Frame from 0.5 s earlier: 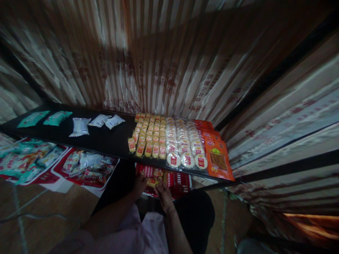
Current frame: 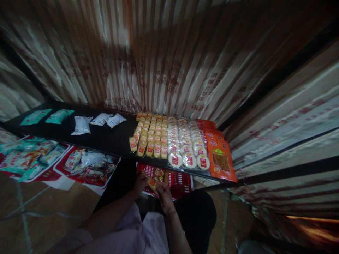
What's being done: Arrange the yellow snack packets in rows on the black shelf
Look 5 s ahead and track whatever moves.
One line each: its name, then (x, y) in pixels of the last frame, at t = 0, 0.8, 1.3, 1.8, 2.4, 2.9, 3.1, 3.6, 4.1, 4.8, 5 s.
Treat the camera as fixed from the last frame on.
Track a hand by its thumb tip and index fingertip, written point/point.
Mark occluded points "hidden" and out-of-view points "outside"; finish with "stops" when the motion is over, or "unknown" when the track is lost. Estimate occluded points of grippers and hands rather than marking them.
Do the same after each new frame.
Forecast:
yellow snack packet: (153, 184) (149, 180) (147, 181) (147, 182) (149, 180) (152, 179) (154, 179) (153, 175) (145, 164) (130, 143) (127, 140)
left hand: (149, 178)/(148, 177) (150, 176)/(149, 176) (146, 178)/(148, 176) (146, 179)/(148, 177) (146, 178)/(148, 177) (151, 178)/(150, 180) (150, 179)/(150, 181) (147, 175)/(149, 178) (142, 168)/(143, 166) (127, 146)/(129, 144) (122, 143)/(124, 141)
right hand: (157, 186)/(159, 184) (150, 186)/(151, 184) (151, 185)/(150, 184) (152, 183)/(151, 182) (151, 183)/(150, 181) (152, 182)/(151, 179) (152, 182)/(152, 179) (151, 179)/(153, 176) (145, 169)/(146, 165) (131, 148)/(135, 142) (126, 145)/(131, 138)

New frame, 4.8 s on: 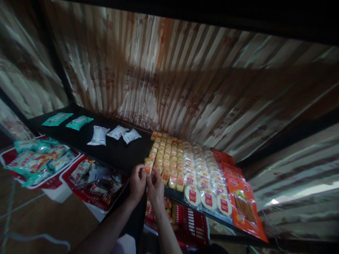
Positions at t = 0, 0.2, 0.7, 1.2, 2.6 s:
yellow snack packet: (148, 167) (144, 163) (142, 150) (144, 144) hidden
left hand: (144, 170)/(145, 168) (139, 165)/(141, 163) (137, 154)/(139, 152) (141, 147)/(142, 146) unknown
right hand: (149, 174)/(151, 167) (144, 169)/(148, 161) (143, 160)/(139, 154) (144, 149)/(141, 149) unknown

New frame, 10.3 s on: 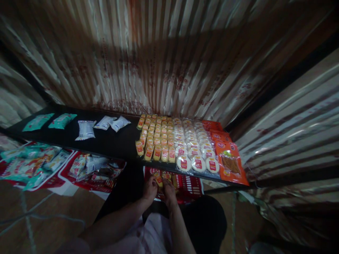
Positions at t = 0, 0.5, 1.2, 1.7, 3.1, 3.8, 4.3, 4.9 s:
yellow snack packet: (158, 181) (159, 184) (157, 183) (156, 185) (157, 179) (155, 181) (153, 175) (141, 154)
left hand: (154, 184)/(158, 179) (157, 184)/(158, 183) (155, 181)/(156, 182) (152, 182)/(155, 184) (155, 184)/(156, 184) (153, 184)/(154, 186) (151, 178)/(154, 177) (138, 155)/(141, 154)
right hand: (162, 178)/(161, 179) (161, 183)/(161, 182) (160, 181)/(159, 181) (160, 180)/(159, 180) (158, 181)/(156, 182) (156, 181)/(154, 180) (156, 175)/(155, 175) (143, 154)/(143, 153)

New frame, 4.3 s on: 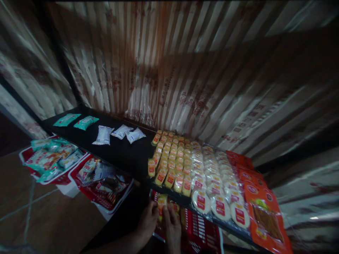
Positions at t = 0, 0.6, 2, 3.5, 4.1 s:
yellow snack packet: (162, 205) (152, 176) (147, 142) (155, 142) (155, 142)
left hand: (158, 208)/(161, 207) (149, 177)/(152, 176) (145, 147)/(147, 146) (152, 147)/(153, 147) (146, 147)/(149, 148)
right hand: (165, 208)/(163, 205) (155, 178)/(155, 175) (148, 146)/(147, 148) (153, 147)/(152, 149) (154, 148)/(152, 149)

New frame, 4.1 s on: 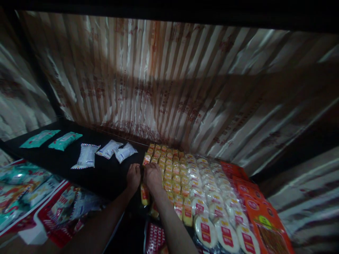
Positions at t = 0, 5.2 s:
left hand: (137, 166)/(140, 166) outside/(165, 247)

